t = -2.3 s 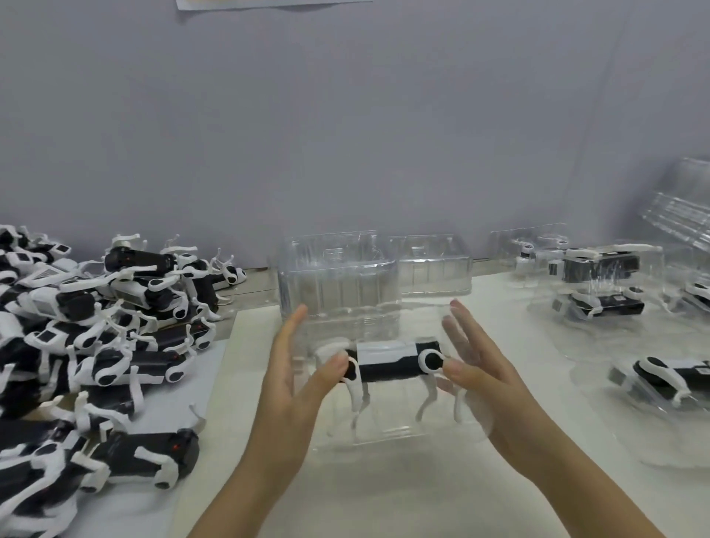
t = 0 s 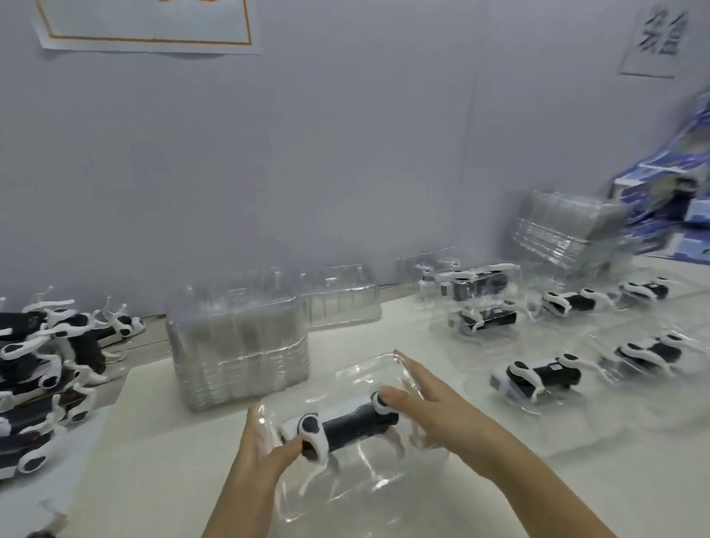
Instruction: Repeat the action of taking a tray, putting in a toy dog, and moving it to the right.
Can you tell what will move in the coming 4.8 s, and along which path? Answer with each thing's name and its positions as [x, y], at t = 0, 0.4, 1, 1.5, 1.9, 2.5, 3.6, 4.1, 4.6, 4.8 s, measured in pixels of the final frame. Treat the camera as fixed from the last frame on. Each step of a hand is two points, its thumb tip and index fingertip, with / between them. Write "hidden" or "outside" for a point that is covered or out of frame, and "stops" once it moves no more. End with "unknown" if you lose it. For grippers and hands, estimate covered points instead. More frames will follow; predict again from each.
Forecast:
black and white toy dog: [346, 427] [417, 417] [507, 404] [517, 393] stops
clear plastic tray: [346, 438] [422, 429] [516, 417] [529, 417] [529, 417] hidden hidden hidden hidden hidden
clear plastic tray: hidden hidden hidden hidden hidden [204, 305] [202, 471] [164, 396] stops
black and white toy dog: [541, 377] [541, 377] [613, 357] [624, 354] hidden hidden hidden hidden hidden hidden
clear plastic tray: [546, 397] [546, 397] [617, 377] [633, 376] hidden hidden hidden hidden hidden hidden
black and white toy dog: [649, 353] [649, 353] [705, 333] outside hidden hidden hidden hidden hidden hidden
clear plastic tray: [652, 369] [652, 369] outside outside hidden hidden hidden hidden hidden hidden
right hand: [377, 381]/[389, 340] [571, 391]/[586, 368] outside outside [549, 305]/[558, 296] [214, 329]/[250, 313] [251, 476]/[272, 441] [342, 311]/[327, 305] unknown

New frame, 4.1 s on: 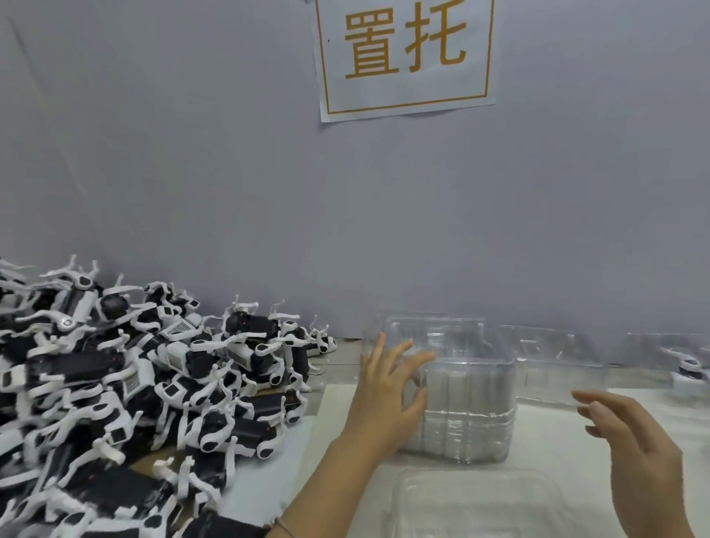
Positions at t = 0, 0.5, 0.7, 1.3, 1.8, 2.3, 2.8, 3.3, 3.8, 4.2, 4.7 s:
black and white toy dog: [189, 359] [189, 359] [216, 362] [334, 374] [523, 392] [618, 426] [632, 425] [617, 416] [597, 380] [658, 353] [496, 362]
clear plastic tray: [479, 508] [479, 508] [479, 508] [479, 508] [479, 508] outside outside outside outside outside outside

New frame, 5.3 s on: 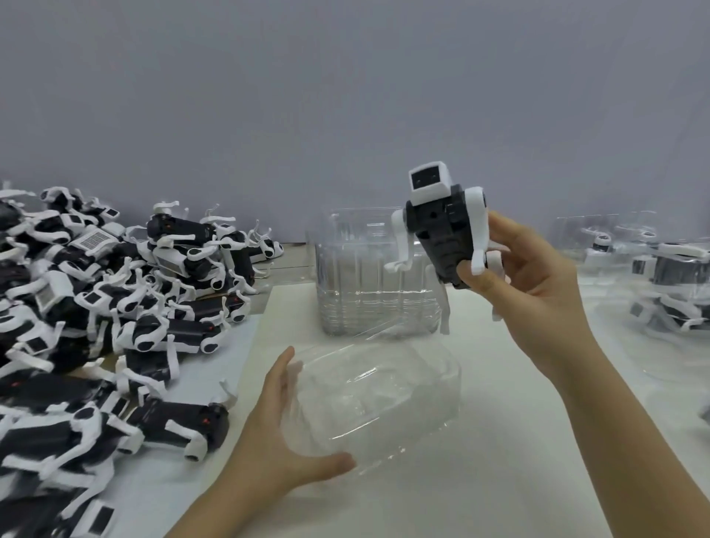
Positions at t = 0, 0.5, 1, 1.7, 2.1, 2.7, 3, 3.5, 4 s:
black and white toy dog: [447, 231] [409, 288] [399, 363] [394, 372] [402, 371] [409, 326] [420, 318] [424, 307] [433, 301]
clear plastic tray: [375, 399] [407, 410] [407, 412] [398, 404] [406, 399] [406, 333] [418, 327] [471, 344] [445, 311]
left hand: [355, 487]/[298, 344] [364, 473]/[332, 338] [361, 469]/[333, 340] [362, 453]/[331, 333] [347, 371]/[329, 324] [390, 332]/[337, 282] [408, 316]/[357, 259] [449, 352]/[427, 295] [384, 350]/[397, 289]
right hand: [463, 264]/[473, 208] [433, 313]/[426, 267] [416, 359]/[381, 345] [399, 372]/[381, 347] [463, 333]/[483, 314] [437, 332]/[471, 273] [457, 327]/[474, 280] [424, 362]/[385, 366] [462, 329]/[411, 333]

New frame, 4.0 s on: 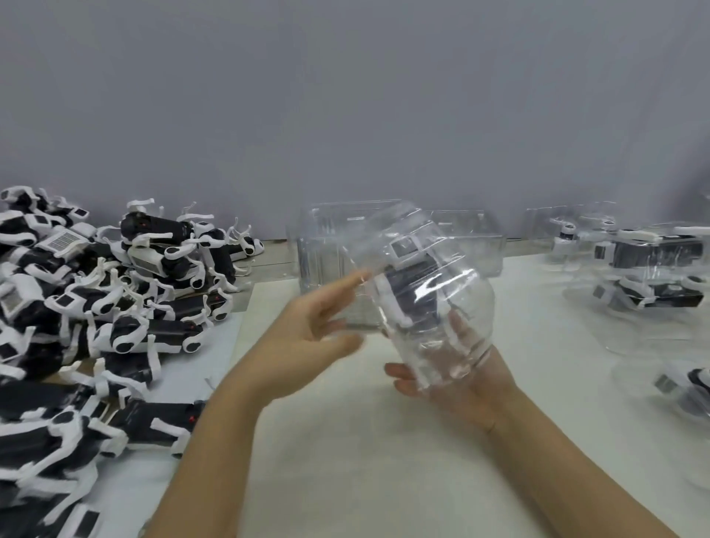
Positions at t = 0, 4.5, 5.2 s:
black and white toy dog: [413, 288] [693, 360] [693, 360]
clear plastic tray: [424, 297] [675, 382] [675, 382]
left hand: [367, 338]/[378, 279] [320, 252]/[252, 230] [365, 303]/[305, 261]
right hand: [440, 314]/[393, 321] outside [330, 262]/[346, 230]

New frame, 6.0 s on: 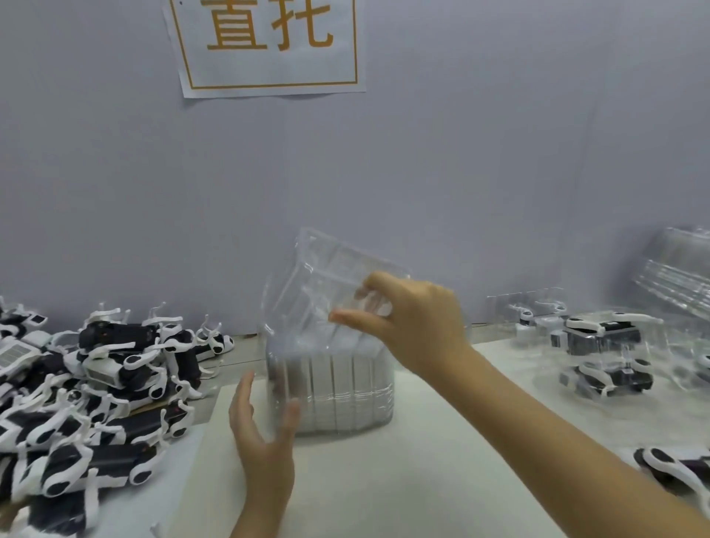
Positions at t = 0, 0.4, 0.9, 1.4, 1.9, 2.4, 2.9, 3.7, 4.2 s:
clear plastic tray: [333, 294] [317, 333] [447, 292] [420, 387] [397, 467] [397, 467] [397, 467] [380, 452] hidden
clear plastic tray: [331, 305] [303, 327] [289, 295] [310, 309] [323, 317] [329, 329] [328, 338] stops
left hand: [302, 396]/[260, 367] [357, 441]/[330, 419] [256, 362]/[272, 373] unknown
right hand: [330, 315]/[366, 299] [319, 376]/[347, 344] [470, 321]/[450, 314] unknown

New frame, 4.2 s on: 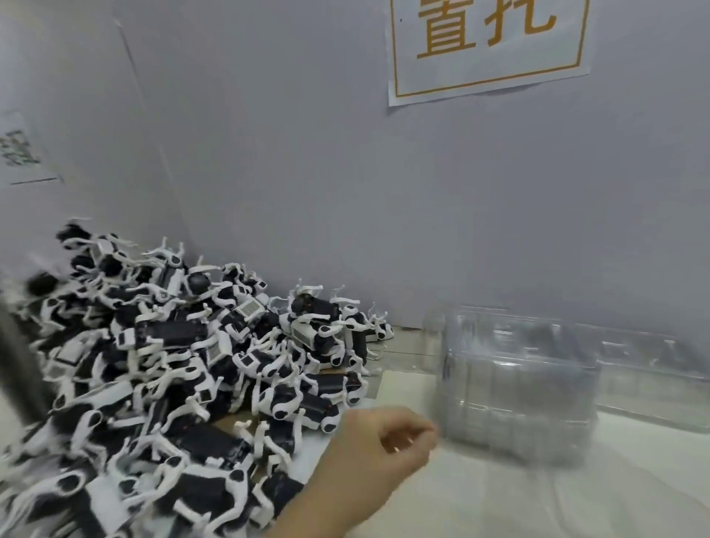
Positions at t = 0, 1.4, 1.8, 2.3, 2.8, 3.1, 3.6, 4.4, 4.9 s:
black and white toy dog: [315, 307] hidden [653, 448] [696, 489] [689, 464] outside [669, 520] outside outside

